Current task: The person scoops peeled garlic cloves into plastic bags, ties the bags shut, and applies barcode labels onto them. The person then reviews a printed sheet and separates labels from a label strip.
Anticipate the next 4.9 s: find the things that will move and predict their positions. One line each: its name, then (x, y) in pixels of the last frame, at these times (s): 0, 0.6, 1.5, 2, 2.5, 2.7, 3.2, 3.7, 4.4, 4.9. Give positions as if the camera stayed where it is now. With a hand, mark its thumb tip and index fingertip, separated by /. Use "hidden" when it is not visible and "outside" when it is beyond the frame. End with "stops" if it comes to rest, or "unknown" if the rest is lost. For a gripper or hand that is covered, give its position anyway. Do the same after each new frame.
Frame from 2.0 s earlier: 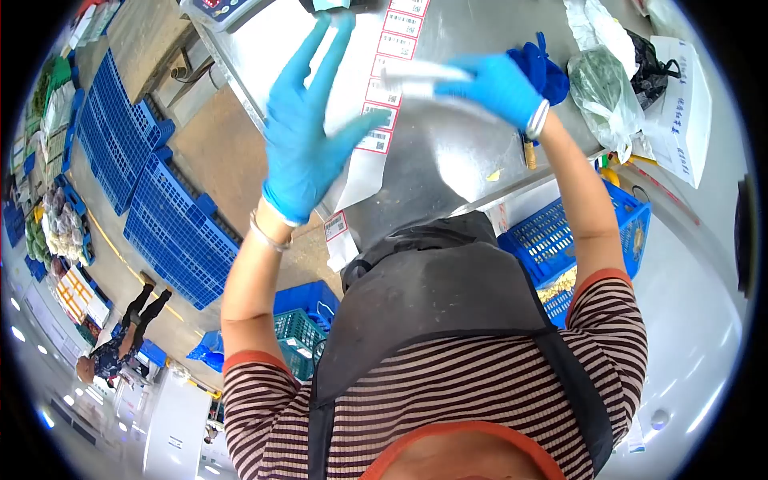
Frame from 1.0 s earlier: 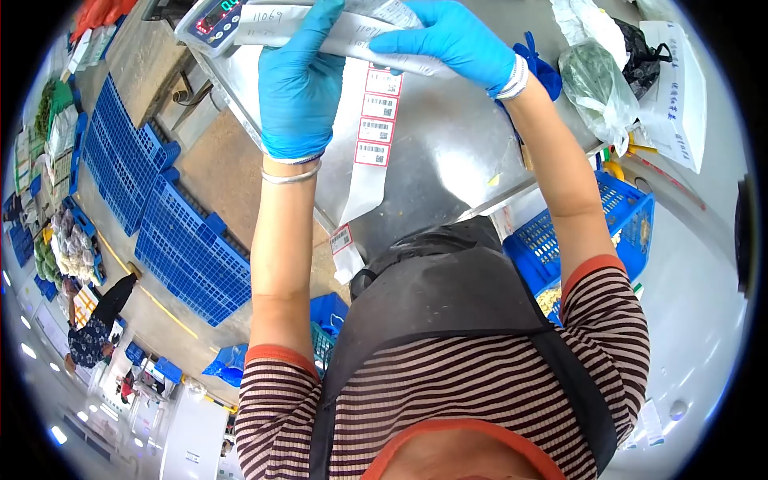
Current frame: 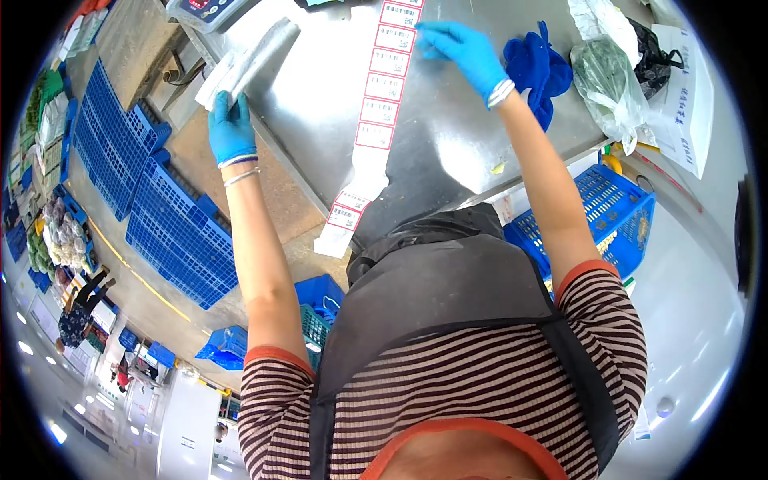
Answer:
strip of barcode labels: (383, 96) (387, 116) (400, 102) (391, 99) (399, 101) (404, 155) stops
red-bordered barcode label: (374, 136) (386, 136) (407, 122) (405, 123) (483, 139) (485, 149) (422, 193) (406, 187) stops
left hand: (222, 95)/(223, 88) (390, 168)/(380, 157) (391, 92)/(396, 93) (383, 93)/(391, 93) (375, 78)/(358, 62) (374, 149)/(361, 123) (408, 240)/(408, 213) (408, 225)/(408, 199) (414, 212)/(404, 175) (411, 211)/(406, 182)
right hand: (427, 39)/(419, 31) (396, 153)/(402, 148) (429, 105)/(423, 78) (422, 111)/(415, 102) (501, 130)/(491, 118) (501, 143)/(492, 131) (436, 177)/(435, 168) (416, 170)/(418, 165) (413, 167)/(415, 163) (424, 187)/(435, 160)

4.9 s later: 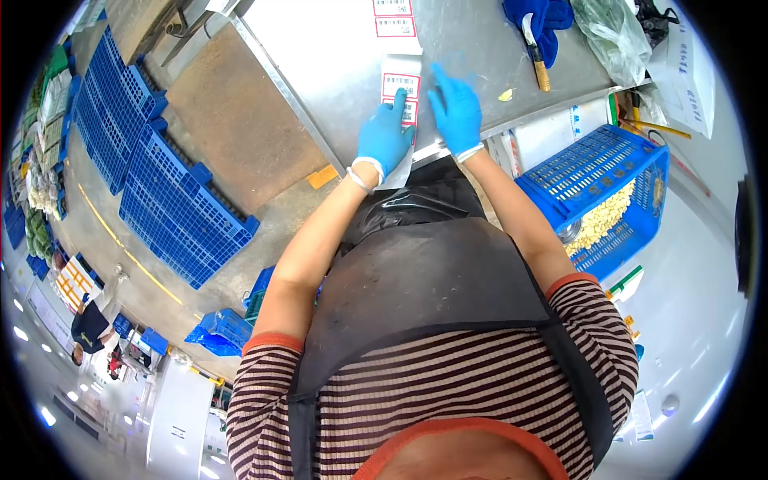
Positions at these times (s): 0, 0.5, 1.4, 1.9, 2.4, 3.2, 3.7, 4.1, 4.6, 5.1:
strip of barcode labels: (400, 60) (398, 51) (428, 28) (409, 15) (396, 31) stops
red-bordered barcode label: hidden hidden hidden hidden hidden (461, 68) (403, 129) (394, 87) (458, 55) (519, 15)
left hand: (410, 127)/(404, 95) (392, 141)/(398, 125) (413, 55)/(378, 25) (396, 102)/(367, 81) (397, 101)/(372, 87) (371, 111)/(361, 95) (388, 114)/(389, 109) (371, 88)/(378, 88) (360, 45)/(330, 43) (382, 46)/(369, 44)
right hand: (424, 98)/(435, 67) (403, 104)/(397, 75) (480, 18)/(403, 36) outside outside (531, 66)/(498, 44) (465, 83)/(431, 65) (431, 95)/(425, 88) (470, 65)/(472, 65) (501, 56)/(512, 31)

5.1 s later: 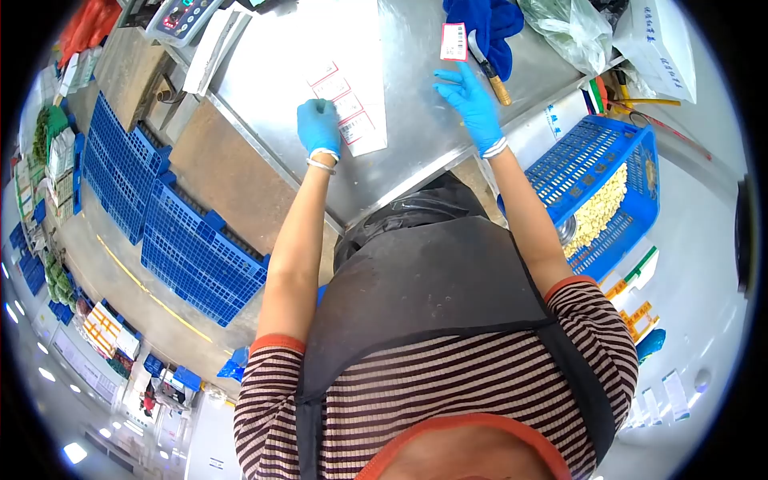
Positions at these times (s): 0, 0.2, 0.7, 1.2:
strip of barcode labels: (348, 90) (343, 90) (331, 104) (379, 117)
red-bordered barcode label: (454, 42) (424, 42) (378, 63) (412, 61)
left hand: (339, 103)/(328, 103) (387, 152)/(377, 108) (290, 132)/(299, 114) (357, 102)/(360, 73)
right hand: (442, 91)/(452, 60) (414, 103)/(427, 59) (376, 128)/(380, 64) (392, 120)/(417, 74)

